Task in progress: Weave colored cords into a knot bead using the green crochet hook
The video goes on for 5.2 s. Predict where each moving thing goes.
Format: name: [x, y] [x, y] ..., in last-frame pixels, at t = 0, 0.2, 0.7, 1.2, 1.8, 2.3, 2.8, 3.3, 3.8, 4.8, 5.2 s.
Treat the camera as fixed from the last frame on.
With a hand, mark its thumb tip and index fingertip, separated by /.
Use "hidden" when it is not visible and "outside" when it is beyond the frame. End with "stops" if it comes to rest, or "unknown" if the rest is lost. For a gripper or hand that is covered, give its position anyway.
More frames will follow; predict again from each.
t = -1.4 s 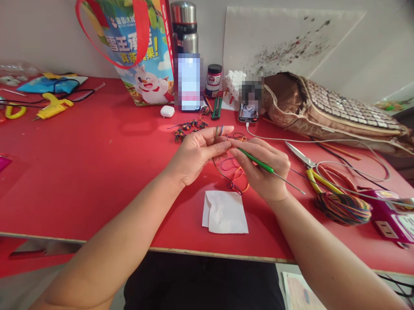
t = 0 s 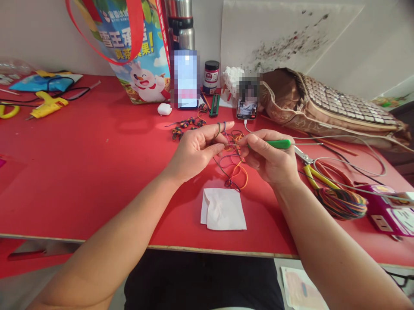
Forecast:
green crochet hook: [270, 145] [271, 146] [260, 156] [236, 161] [234, 162] [238, 161] [243, 159] [243, 161] [244, 163] [246, 159] [250, 160]
multicolored cord: [228, 155] [228, 155] [226, 155] [220, 153] [220, 153] [220, 152] [222, 151] [221, 151] [221, 150] [223, 151] [225, 153]
left hand: [228, 148]/[241, 128] [226, 148]/[239, 127] [224, 145]/[228, 127] [224, 142]/[222, 124] [225, 139]/[223, 124] [220, 129]/[222, 123] [225, 137]/[223, 123] [229, 141]/[223, 122] [228, 136]/[223, 119] [223, 137]/[220, 129] [227, 139]/[226, 118]
right hand: [246, 137]/[242, 144] [245, 137]/[241, 145] [234, 148]/[226, 147] [224, 154]/[216, 146] [224, 154]/[217, 146] [227, 153]/[219, 145] [230, 151]/[223, 144] [228, 152]/[220, 146] [229, 151]/[216, 137] [230, 148]/[218, 141] [233, 147]/[224, 140]

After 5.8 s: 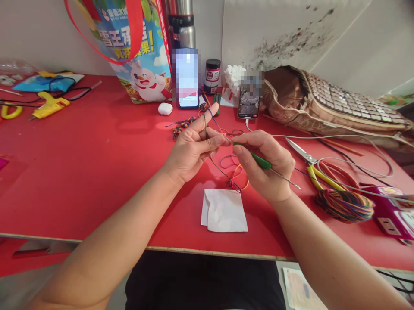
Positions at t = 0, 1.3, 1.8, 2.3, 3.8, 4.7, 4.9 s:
green crochet hook: [258, 160] [263, 147] [267, 143] [259, 142] [255, 149] stops
left hand: [229, 136]/[224, 107] [227, 137]/[227, 116] [224, 138]/[231, 120] [230, 142]/[235, 121] [229, 140]/[225, 104] [229, 140]/[224, 110] [229, 143]/[225, 108]
right hand: [235, 149]/[231, 147] [241, 142]/[238, 141] [254, 135]/[249, 139] [251, 131]/[243, 136] [236, 137]/[231, 142] [240, 136]/[235, 143] [242, 136]/[236, 141]

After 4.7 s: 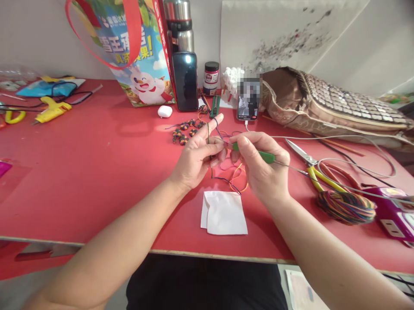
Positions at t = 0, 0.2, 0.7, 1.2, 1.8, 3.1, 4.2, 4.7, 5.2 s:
green crochet hook: [255, 152] [255, 151] [250, 154] [236, 158] [235, 157] [255, 151] [247, 150] [245, 155] [252, 156]
multicolored cord: [227, 156] [227, 156] [225, 155] [218, 152] [217, 150] [222, 159] [224, 157] stops
left hand: [227, 143]/[223, 112] [227, 145]/[223, 111] [227, 144]/[224, 111] [220, 141]/[206, 106] [212, 138]/[209, 107] [199, 147]/[228, 118] [221, 149]/[240, 124] [224, 151]/[237, 121] [225, 151]/[236, 129]
right hand: [238, 139]/[233, 146] [240, 139]/[234, 144] [234, 141]/[228, 146] [227, 151]/[220, 144] [224, 156]/[217, 141] [247, 146]/[235, 145] [240, 142]/[231, 141] [222, 151]/[218, 145] [229, 148]/[228, 148]

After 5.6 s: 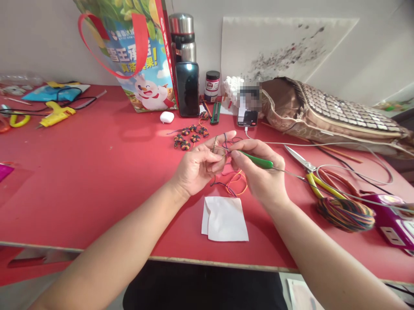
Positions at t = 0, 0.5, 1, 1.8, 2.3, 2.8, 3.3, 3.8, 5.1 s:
green crochet hook: [256, 160] [262, 156] [272, 158] [246, 173] [255, 172] [255, 164] [249, 173] [266, 160] [259, 155]
left hand: [222, 158]/[238, 134] [221, 163]/[243, 141] [225, 164]/[242, 145] [225, 149]/[232, 122] [226, 150]/[230, 123] [223, 151]/[232, 123] [229, 152]/[230, 123] [217, 155]/[236, 138] [225, 154]/[231, 138]
right hand: [232, 153]/[234, 152] [246, 149]/[246, 155] [250, 152]/[253, 159] [232, 161]/[225, 155] [239, 156]/[233, 156] [240, 155]/[234, 156] [234, 158]/[230, 156] [247, 151]/[246, 157] [235, 151]/[236, 148]

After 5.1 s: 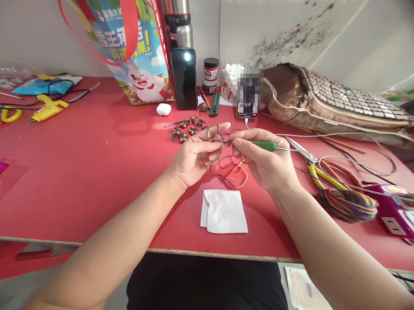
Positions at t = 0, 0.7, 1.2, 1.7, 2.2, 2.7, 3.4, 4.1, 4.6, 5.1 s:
green crochet hook: [259, 146] [262, 145] [255, 150] [249, 154] [251, 150] [251, 148] [254, 152] [243, 154] [241, 146] [233, 138]
multicolored cord: [228, 155] [229, 155] [227, 155] [225, 156] [226, 154] [226, 153] [227, 154] [223, 151] [221, 150] [206, 149]
left hand: [223, 146]/[229, 129] [229, 140]/[232, 128] [227, 148]/[232, 134] [220, 150]/[225, 138] [230, 145]/[227, 122] [226, 137]/[223, 120] [233, 143]/[221, 113] [233, 142]/[218, 110] [224, 137]/[217, 114] [214, 129]/[210, 110]
right hand: [233, 142]/[235, 139] [236, 140]/[237, 137] [230, 145]/[228, 144] [228, 150]/[221, 149] [230, 144]/[228, 142] [228, 140]/[230, 140] [233, 140]/[229, 142] [226, 149]/[222, 141] [230, 139]/[218, 135] [208, 165]/[209, 173]

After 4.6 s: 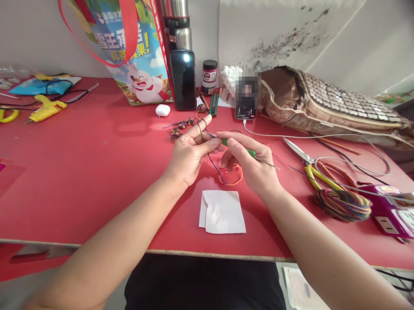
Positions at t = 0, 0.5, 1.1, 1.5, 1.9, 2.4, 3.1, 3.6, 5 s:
green crochet hook: [239, 147] [231, 139] [240, 157] [245, 158] [240, 160] [244, 151] [245, 147] [247, 145] [263, 146]
multicolored cord: [219, 151] [205, 150] [218, 155] [220, 154] [221, 152] [218, 150] [217, 149] [218, 150] [219, 155]
left hand: [222, 138]/[215, 115] [213, 130]/[208, 111] [227, 142]/[221, 120] [230, 142]/[225, 119] [230, 143]/[224, 120] [224, 137]/[219, 110] [218, 135]/[215, 113] [219, 136]/[216, 112] [215, 149]/[223, 124]
right hand: [228, 140]/[217, 136] [207, 166]/[208, 173] [220, 158]/[222, 140] [232, 151]/[224, 146] [229, 150]/[222, 144] [233, 146]/[229, 140] [238, 142]/[232, 137] [241, 139]/[235, 136] [254, 137]/[245, 141]

